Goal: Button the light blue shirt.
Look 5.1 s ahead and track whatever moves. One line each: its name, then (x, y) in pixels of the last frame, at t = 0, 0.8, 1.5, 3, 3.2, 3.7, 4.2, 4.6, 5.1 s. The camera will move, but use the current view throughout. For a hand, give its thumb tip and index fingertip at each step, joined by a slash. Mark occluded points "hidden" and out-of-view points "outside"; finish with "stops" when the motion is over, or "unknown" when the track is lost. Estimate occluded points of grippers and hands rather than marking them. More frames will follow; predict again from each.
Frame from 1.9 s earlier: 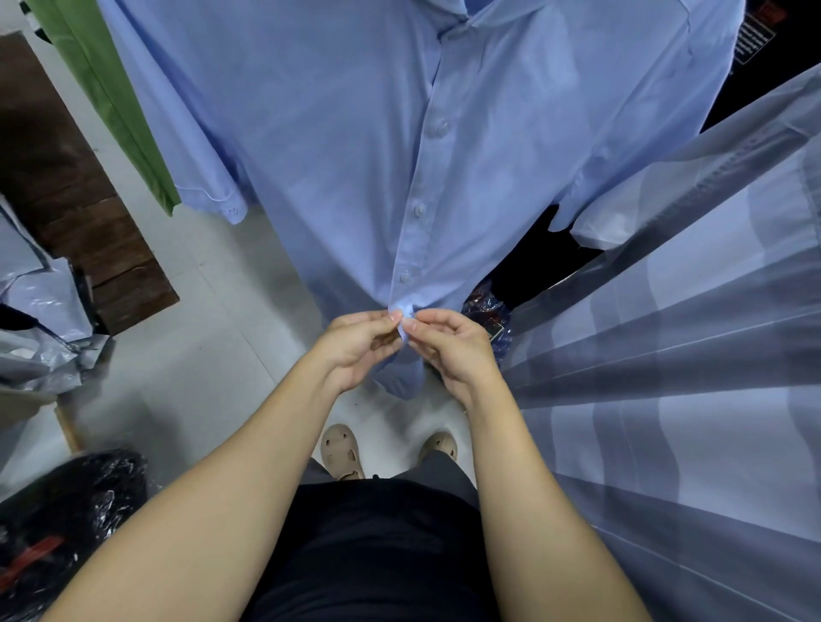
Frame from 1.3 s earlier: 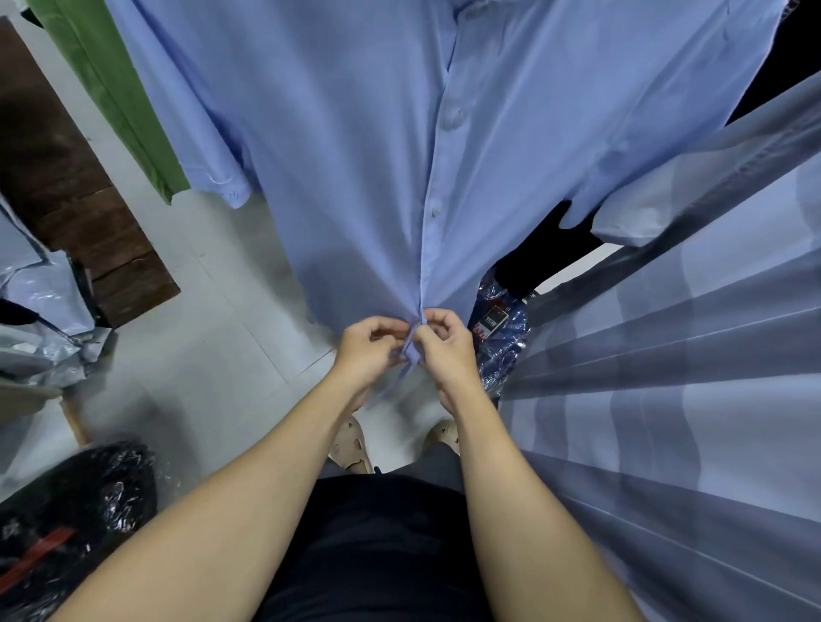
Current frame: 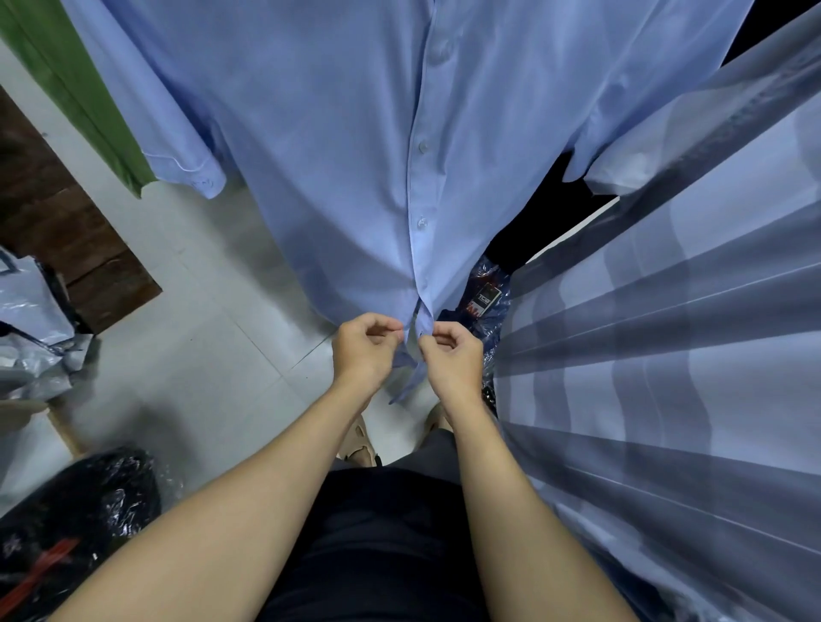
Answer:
light blue short-sleeved shirt: (410, 135) (406, 135) (408, 132) (406, 186) (409, 201) stops
left hand: (398, 333)/(401, 329) (400, 330)/(403, 325) (411, 323)/(406, 319) (403, 394)/(403, 381) (427, 398)/(420, 387) (415, 402)/(411, 403) (411, 405)/(411, 397) (408, 395)/(401, 390) (417, 392)/(415, 393)
right hand: (421, 334)/(421, 333) (410, 335)/(409, 329) (408, 332)/(401, 323) (431, 374)/(425, 362) (436, 382)/(430, 379) (467, 388)/(457, 378) (450, 379)/(451, 401) (445, 394)/(437, 392) (435, 393)/(429, 390)

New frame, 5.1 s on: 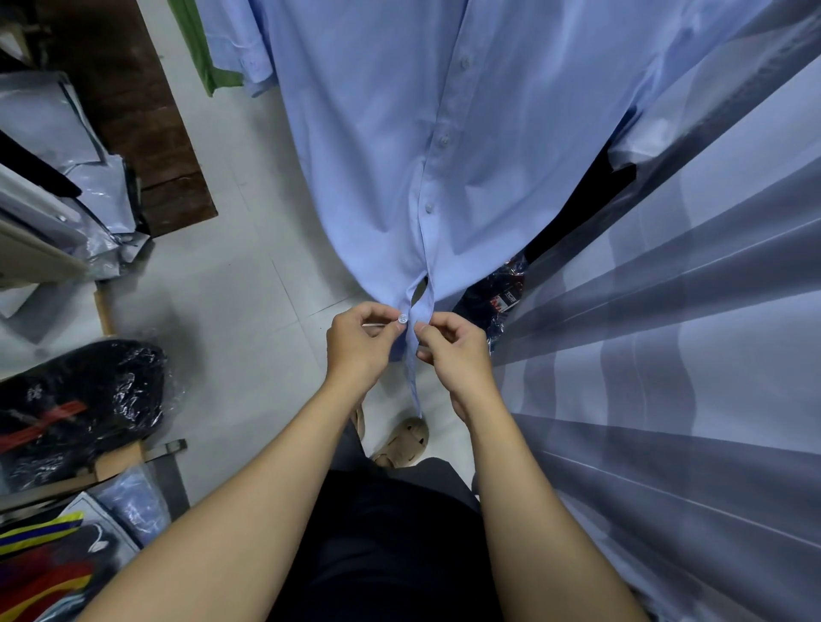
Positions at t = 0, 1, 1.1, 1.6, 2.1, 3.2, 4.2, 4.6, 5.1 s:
light blue short-sleeved shirt: (443, 122) (445, 119) (446, 118) (446, 119) (444, 118) outside outside outside (396, 13)
left hand: (402, 320)/(400, 320) (408, 314)/(421, 310) (415, 305)/(423, 307) (419, 299)/(419, 298) (412, 297)/(415, 294) outside outside outside outside
right hand: (420, 328)/(415, 325) (417, 318)/(420, 311) (419, 318)/(420, 310) (419, 314)/(423, 304) (422, 306)/(421, 297) outside outside outside unknown

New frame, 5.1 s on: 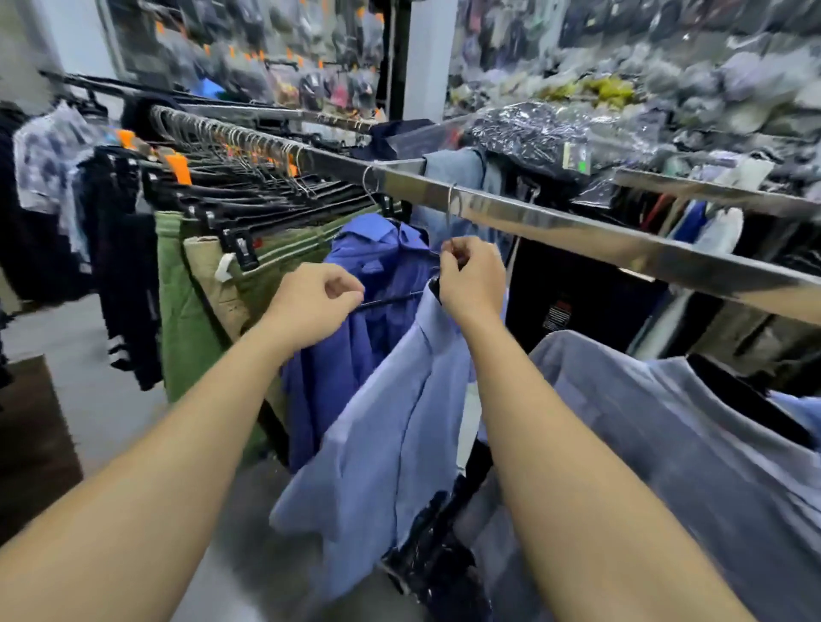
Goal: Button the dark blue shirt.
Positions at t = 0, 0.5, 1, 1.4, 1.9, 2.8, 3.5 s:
light blue short-sleeved shirt: (391, 442) (550, 575) (579, 353) stops
dark blue short-sleeved shirt: (353, 340) (353, 340) (353, 340) (353, 340) (366, 353) (311, 353) (342, 344)
black plastic hanger: (439, 285) (689, 351) (719, 378) (719, 378) hidden hidden hidden
black Aristino hanger: (385, 299) (385, 299) (385, 299) (385, 299) (361, 309) (420, 284) (417, 287)
left hand: (358, 295)/(364, 295) (465, 355)/(470, 354) (423, 306)/(430, 303) (282, 281)/(299, 277) (337, 332)/(334, 333) (403, 390)/(387, 393) (356, 246)/(329, 242)
right hand: (451, 249)/(445, 246) (694, 346)/(695, 332) (542, 301)/(543, 306) (383, 227)/(397, 220) (368, 223)/(377, 231) (349, 223)/(372, 218) (428, 278)/(415, 253)

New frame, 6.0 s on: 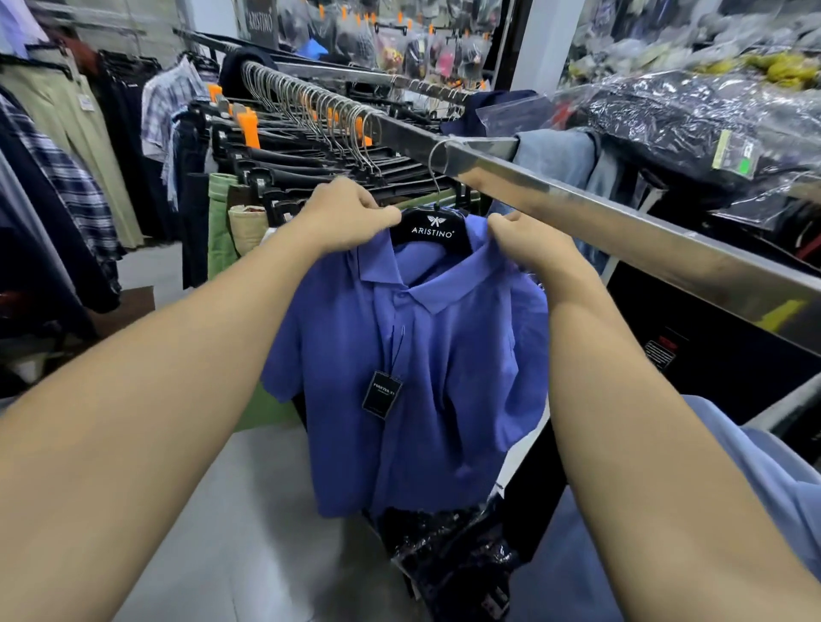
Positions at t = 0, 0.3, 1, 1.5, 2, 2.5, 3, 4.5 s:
dark blue short-sleeved shirt: (410, 359) (413, 365) (403, 378) (396, 382) (371, 391) (385, 369) (394, 370) (408, 338)
left hand: (399, 212)/(380, 233) (376, 218)/(367, 221) (381, 257)/(332, 262) (272, 304)/(279, 284) (283, 285)/(283, 260) (265, 244)/(263, 230) (267, 296)/(267, 260) (404, 338)/(404, 338)
right hand: (494, 217)/(492, 232) (499, 218)/(490, 231) (480, 234)/(498, 286) (542, 350)/(551, 331) (503, 335)/(510, 315) (528, 302)/(522, 316) (528, 329)/(522, 311) (427, 361)/(433, 352)

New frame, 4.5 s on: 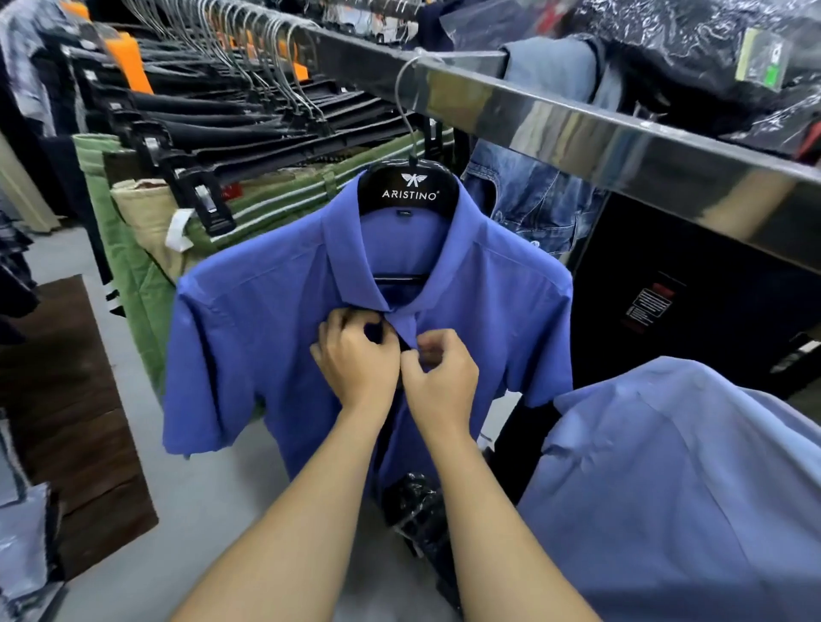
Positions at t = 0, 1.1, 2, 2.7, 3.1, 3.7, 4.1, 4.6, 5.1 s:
dark blue short-sleeved shirt: (385, 327) (380, 362) (380, 359) (381, 362) (384, 361) stops
left hand: (380, 326)/(380, 326) (378, 384)/(391, 381) (383, 372)/(386, 382) (386, 388)/(390, 383) (382, 432)/(384, 410) (381, 434)/(361, 439) (383, 444)/(383, 435) (381, 441)/(383, 444) (375, 442)/(373, 443)
right hand: (411, 353)/(418, 343) (403, 388)/(394, 377) (388, 385)/(390, 385) (398, 400)/(398, 395) (389, 428)/(389, 410) (399, 416)/(423, 425) (415, 436)/(423, 422) (410, 445)/(419, 420) (415, 455)/(425, 444)

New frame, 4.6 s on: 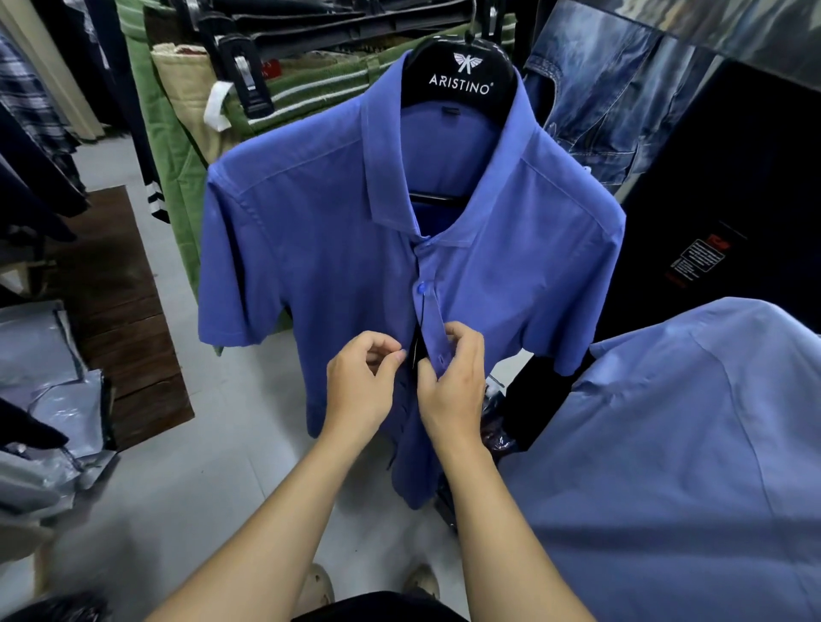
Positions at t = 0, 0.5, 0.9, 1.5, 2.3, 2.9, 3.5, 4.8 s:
left hand: (400, 350)/(402, 350) (395, 348)/(393, 347) (418, 354)/(420, 350) (401, 349)/(408, 345) (406, 355)/(401, 352) (387, 398)/(392, 387) (406, 390)/(405, 391) (390, 400)/(403, 406)
right hand: (428, 358)/(440, 335) (432, 367)/(443, 358) (427, 357)/(428, 352) (416, 359)/(409, 344) (414, 363)/(408, 359) (407, 396)/(409, 377) (428, 420)/(424, 408) (408, 408)/(407, 412)

